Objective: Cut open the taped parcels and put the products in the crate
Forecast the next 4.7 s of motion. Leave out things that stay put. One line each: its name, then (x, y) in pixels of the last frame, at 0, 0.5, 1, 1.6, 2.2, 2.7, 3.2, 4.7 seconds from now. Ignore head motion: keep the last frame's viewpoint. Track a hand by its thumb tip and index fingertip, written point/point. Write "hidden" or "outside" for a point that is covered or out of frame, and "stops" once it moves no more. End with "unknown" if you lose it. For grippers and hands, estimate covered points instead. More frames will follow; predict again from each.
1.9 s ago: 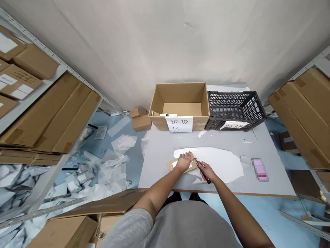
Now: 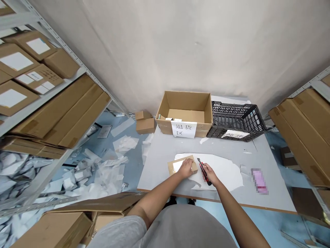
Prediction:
small cardboard parcel with white label: (183, 167) (183, 163) (183, 164) (183, 165) (183, 163) (182, 161) (190, 165) (190, 162)
red and black utility knife: (205, 173) (203, 174) (202, 176) (202, 180) (209, 182) (200, 170) (201, 159) (207, 162)
left hand: (192, 171)/(195, 163) (196, 170)/(194, 163) (195, 169)/(193, 165) (194, 167)/(193, 165) (192, 173)/(194, 163) (185, 166)/(175, 155) (191, 175)/(187, 166) (187, 166)/(184, 160)
right hand: (202, 164)/(202, 166) (201, 166)/(200, 167) (200, 169)/(198, 170) (199, 170)/(198, 173) (205, 174)/(205, 176) (194, 165)/(197, 164) (196, 162)/(198, 157) (200, 160)/(204, 160)

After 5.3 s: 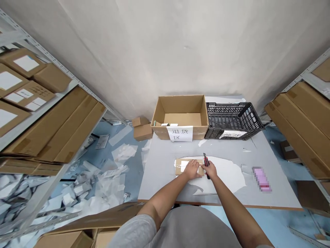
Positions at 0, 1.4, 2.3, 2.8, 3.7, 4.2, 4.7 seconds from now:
red and black utility knife: (207, 165) (210, 181) (208, 173) (207, 172) (207, 179) stops
left hand: (201, 177)/(199, 168) (199, 170)/(200, 169) (198, 166)/(199, 160) stops
right hand: (201, 164)/(205, 165) (205, 174)/(206, 178) (201, 169)/(204, 170) (201, 167)/(203, 168) (204, 171)/(204, 174) stops

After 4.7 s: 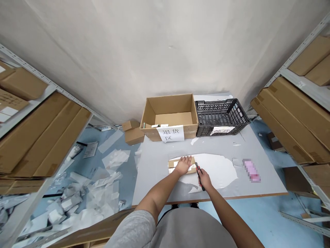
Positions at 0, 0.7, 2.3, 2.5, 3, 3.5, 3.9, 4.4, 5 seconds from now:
red and black utility knife: (200, 176) (198, 178) hidden (205, 165) (204, 172) stops
left hand: (191, 164)/(191, 156) (191, 163)/(192, 157) (174, 166)/(169, 160) (172, 168)/(168, 163) (170, 170)/(168, 169) (174, 176)/(173, 163) (176, 176)/(174, 162) (170, 173)/(169, 163) (163, 169)/(164, 163)

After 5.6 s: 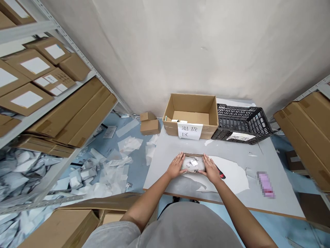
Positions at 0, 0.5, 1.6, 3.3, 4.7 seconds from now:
small cardboard parcel with white label: (193, 164) (194, 163) (195, 165) (194, 166) (194, 172)
left hand: (187, 169)/(186, 155) (184, 166)/(185, 155) (187, 170)/(183, 154) (187, 153)/(186, 154) (186, 184)/(190, 167)
right hand: (200, 169)/(201, 157) (201, 168)/(202, 157) (204, 171)/(212, 162) unknown

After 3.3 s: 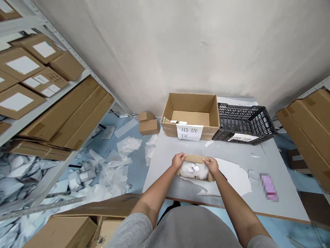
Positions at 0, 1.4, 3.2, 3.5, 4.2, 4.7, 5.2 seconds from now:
crumpled white packing paper: (194, 170) (194, 170) (196, 172) (203, 169) (195, 172) (194, 173) (197, 172)
left hand: (187, 154)/(186, 156) (186, 188)/(190, 170) (188, 166)/(191, 165) (183, 162)/(187, 161) (185, 167)/(189, 163) (185, 165)/(188, 163) (189, 170)/(190, 165)

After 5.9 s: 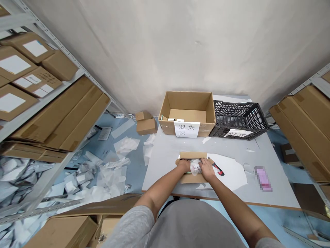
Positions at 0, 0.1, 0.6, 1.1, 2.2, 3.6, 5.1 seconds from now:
small cardboard parcel with white label: (194, 169) (195, 169) (193, 165) (193, 163) (195, 182) stops
green and pink product box: (191, 163) (191, 163) (191, 162) (184, 158) (200, 155) (197, 156) (198, 159)
crumpled white packing paper: (195, 166) (196, 166) (196, 163) (196, 159) hidden hidden hidden
left hand: (192, 170)/(191, 163) (192, 169)/(190, 163) (191, 168)/(189, 161) (179, 154)/(177, 148) (198, 164)/(193, 155) (196, 162)/(194, 153) (197, 161)/(194, 148)
right hand: (202, 165)/(199, 164) (203, 165)/(200, 164) (201, 161)/(199, 162) (201, 159)/(197, 156) (205, 148)/(207, 139) (198, 148)/(199, 142) (198, 155)/(200, 146)

